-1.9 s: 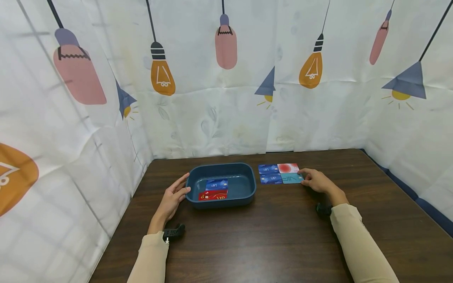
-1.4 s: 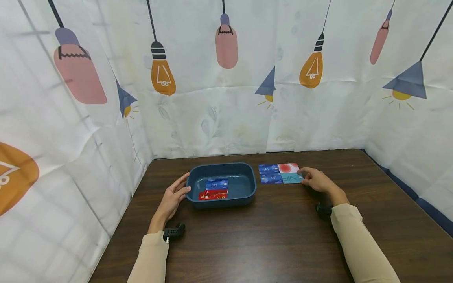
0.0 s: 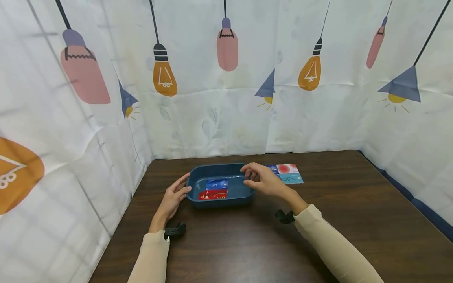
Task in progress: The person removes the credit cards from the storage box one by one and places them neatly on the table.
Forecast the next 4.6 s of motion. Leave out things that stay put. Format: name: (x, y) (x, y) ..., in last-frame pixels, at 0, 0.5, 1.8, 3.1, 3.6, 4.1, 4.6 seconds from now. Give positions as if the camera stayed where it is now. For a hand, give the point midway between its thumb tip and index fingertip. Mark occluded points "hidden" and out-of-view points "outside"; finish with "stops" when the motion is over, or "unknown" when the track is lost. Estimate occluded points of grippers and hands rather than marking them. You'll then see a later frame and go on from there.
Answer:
right hand: (236, 178) (214, 180) (214, 185) (215, 184) (215, 185) (213, 183) (213, 178)

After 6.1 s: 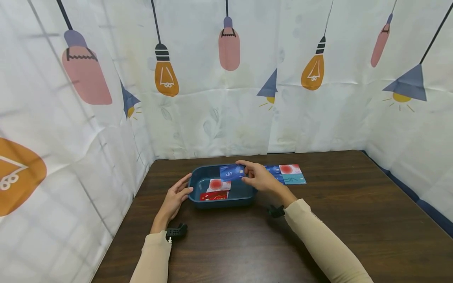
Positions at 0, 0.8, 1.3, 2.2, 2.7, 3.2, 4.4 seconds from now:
blue VIP card: (232, 172) (249, 174) (257, 173) (269, 174) (273, 175) (277, 179) (277, 189)
right hand: (231, 172) (249, 173) (257, 173) (270, 175) (273, 175) (278, 178) (276, 187)

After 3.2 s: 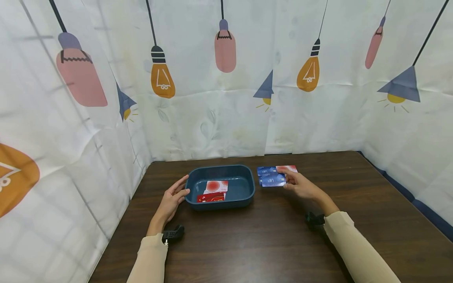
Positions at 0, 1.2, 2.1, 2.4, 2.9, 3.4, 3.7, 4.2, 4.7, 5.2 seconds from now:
blue VIP card: (273, 180) (274, 190) stops
right hand: (275, 179) (273, 188) (273, 190) stops

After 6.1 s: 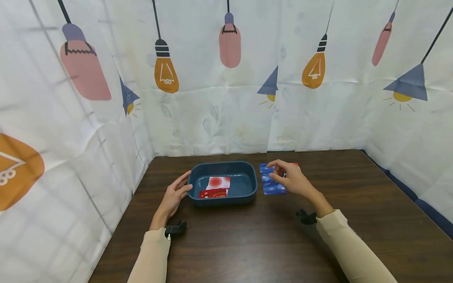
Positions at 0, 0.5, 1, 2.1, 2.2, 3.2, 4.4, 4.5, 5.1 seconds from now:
red VIP card: (214, 193) (214, 193) (214, 193) (214, 193) (214, 193) (214, 190) (219, 182) (219, 181) (224, 178)
right hand: (262, 173) (226, 178) (215, 194) (215, 194) (214, 193) (213, 188) (217, 181) (217, 180) (223, 176)

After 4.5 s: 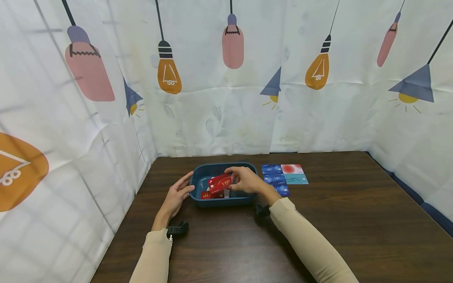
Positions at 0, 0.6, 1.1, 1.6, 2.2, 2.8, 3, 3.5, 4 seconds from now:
red VIP card: (222, 182) (226, 179) (237, 178) (251, 176) (265, 175) (279, 175) (283, 176) (291, 180) (295, 183)
right hand: (219, 181) (225, 177) (238, 176) (252, 175) (266, 174) (281, 173) (284, 175) (293, 179) (297, 181)

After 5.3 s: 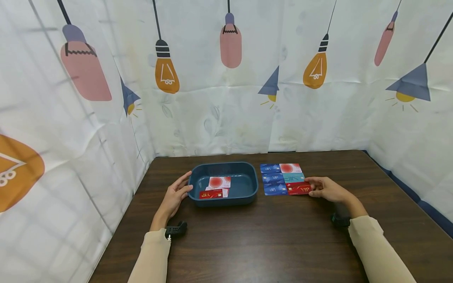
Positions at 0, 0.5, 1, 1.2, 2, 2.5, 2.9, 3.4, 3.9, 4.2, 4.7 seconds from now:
right hand: (301, 187) (301, 188) (301, 188) (301, 189) (302, 190) (301, 189) (294, 185) (270, 188) (233, 182) (218, 186) (210, 194)

